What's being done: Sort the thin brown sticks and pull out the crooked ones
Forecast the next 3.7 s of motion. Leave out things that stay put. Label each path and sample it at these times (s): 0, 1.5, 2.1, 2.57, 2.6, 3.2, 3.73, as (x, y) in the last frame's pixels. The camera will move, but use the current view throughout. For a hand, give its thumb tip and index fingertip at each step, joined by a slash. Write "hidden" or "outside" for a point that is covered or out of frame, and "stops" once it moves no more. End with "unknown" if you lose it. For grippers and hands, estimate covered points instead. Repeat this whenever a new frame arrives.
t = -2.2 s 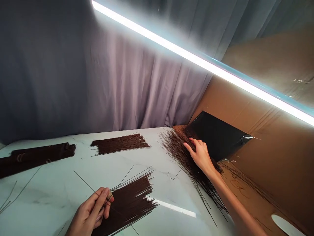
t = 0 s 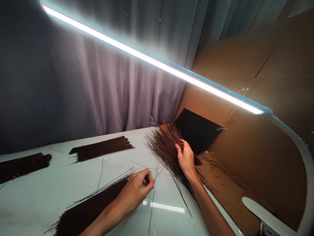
bundle of thin brown sticks: (173, 155) (172, 155) (171, 154) (171, 154) (171, 155) (166, 158) (168, 155)
single thin brown stick: (149, 168) (150, 187) (157, 187) hidden hidden hidden hidden
left hand: (153, 180)/(152, 186) (144, 185)/(147, 172) (152, 172)/(149, 158) (161, 165)/(162, 155) (161, 165)/(163, 156) (165, 150)/(157, 149) (167, 151)/(162, 149)
right hand: (178, 144)/(179, 139) (175, 146)/(177, 142) (161, 158)/(177, 142) (165, 161)/(177, 144) (166, 161)/(177, 144) (164, 158)/(169, 147) (166, 158)/(174, 146)

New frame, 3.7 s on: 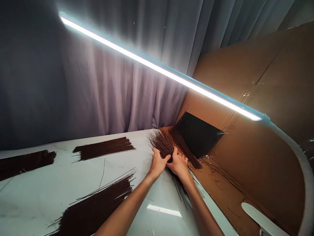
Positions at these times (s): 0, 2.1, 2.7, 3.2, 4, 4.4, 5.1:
bundle of thin brown sticks: (169, 157) (158, 159) (151, 152) (146, 151) stops
left hand: (168, 153)/(163, 151) (161, 143)/(149, 144) (155, 141)/(146, 139) (148, 139)/(147, 137) (149, 142)/(144, 140) stops
right hand: (167, 160)/(175, 148) (182, 155)/(180, 155) (180, 156)/(178, 153) (181, 155)/(179, 154) (183, 152)/(183, 154) (184, 153)/(182, 152) (175, 153)/(175, 151)

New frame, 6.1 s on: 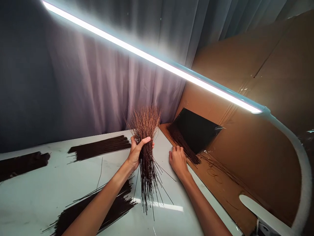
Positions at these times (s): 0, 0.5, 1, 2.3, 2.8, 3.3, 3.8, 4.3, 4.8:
bundle of thin brown sticks: (147, 149) (148, 149) (149, 150) (162, 136) (136, 157) (95, 152) (39, 128) (36, 130) (55, 133)
left hand: (150, 137)/(142, 136) (151, 137)/(143, 137) (153, 138)/(144, 137) (173, 149)/(156, 127) (140, 148)/(134, 142) (97, 144)/(106, 142) (58, 134)/(61, 128) (48, 139)/(55, 127) (66, 144)/(68, 134)
right hand: (172, 151)/(173, 151) (172, 151)/(175, 151) (172, 151)/(175, 150) (154, 160)/(156, 145) (132, 177)/(134, 162) (102, 185)/(106, 175) (50, 147)/(61, 146) (59, 147)/(68, 151) (63, 134)/(61, 138)

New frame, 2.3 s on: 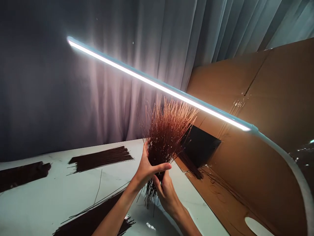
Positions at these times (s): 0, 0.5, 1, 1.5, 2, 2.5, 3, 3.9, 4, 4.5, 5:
bundle of thin brown sticks: (161, 149) (136, 170) (97, 164) (51, 140) (47, 141) (62, 144) (63, 141) (65, 146) (61, 147) (70, 154) (77, 142)
left hand: (171, 163)/(156, 140) (140, 161)/(134, 154) (100, 156)/(107, 153) (66, 146)/(69, 140) (56, 150)/(63, 138) (71, 155)/(74, 145) (71, 159)/(76, 147) (69, 154)/(73, 143) (61, 155)/(71, 143) (39, 153)/(76, 143) (68, 155)/(76, 138)
right hand: (153, 173)/(155, 158) (131, 191)/(133, 175) (101, 199)/(106, 188) (59, 159)/(67, 157) (65, 158)/(72, 162) (70, 146)/(67, 149) (79, 137)/(74, 143) (80, 142)/(72, 137) (59, 151)/(70, 137) (43, 168)/(70, 144) (61, 150)/(82, 133)

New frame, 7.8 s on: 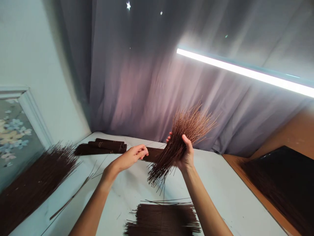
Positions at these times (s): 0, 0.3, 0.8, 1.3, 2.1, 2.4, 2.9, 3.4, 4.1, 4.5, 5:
bundle of thin brown sticks: (176, 144) (175, 144) (160, 145) (159, 145) (176, 140) (177, 141) (174, 143) (158, 139) (143, 137) (141, 135) (141, 127)
left hand: (149, 151)/(147, 157) (145, 142)/(145, 146) (146, 122)/(148, 121) (136, 123)/(148, 125) (165, 151)/(166, 153) (167, 154)/(163, 157) (163, 146)/(170, 151) (166, 156)/(163, 147) (151, 147)/(151, 145) (151, 145)/(150, 145) (153, 140)/(151, 138)
right hand: (183, 134)/(172, 134) (181, 135)/(170, 135) (153, 149)/(154, 138) (152, 148)/(155, 138) (177, 135)/(176, 136) (176, 135)/(177, 135) (170, 136)/(172, 134) (156, 146)/(156, 135) (151, 156)/(151, 156) (155, 162)/(156, 157) (137, 157)/(147, 138)

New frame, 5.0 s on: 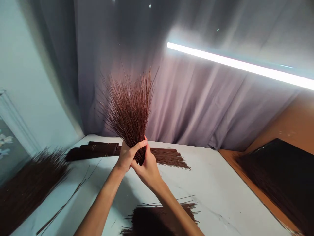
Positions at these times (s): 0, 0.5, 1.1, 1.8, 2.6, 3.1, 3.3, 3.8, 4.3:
bundle of thin brown sticks: (133, 128) (133, 130) (130, 131) (131, 134) (129, 130) (128, 136) (130, 138) (126, 130) (125, 133)
left hand: (147, 141)/(145, 138) (144, 139)/(143, 141) (138, 138)/(143, 135) (140, 145)/(142, 137) (141, 138)/(135, 137) (138, 138)/(138, 135) (140, 142)/(140, 136) (134, 141)/(138, 130) (130, 142)/(135, 130)
right hand: (131, 159)/(140, 139) (133, 169)/(131, 151) (129, 160)/(131, 154) (133, 154)/(129, 154) (134, 161)/(132, 164) (141, 150)/(143, 153) (138, 158)/(140, 164) (143, 151)/(142, 157) (135, 160)/(132, 166)

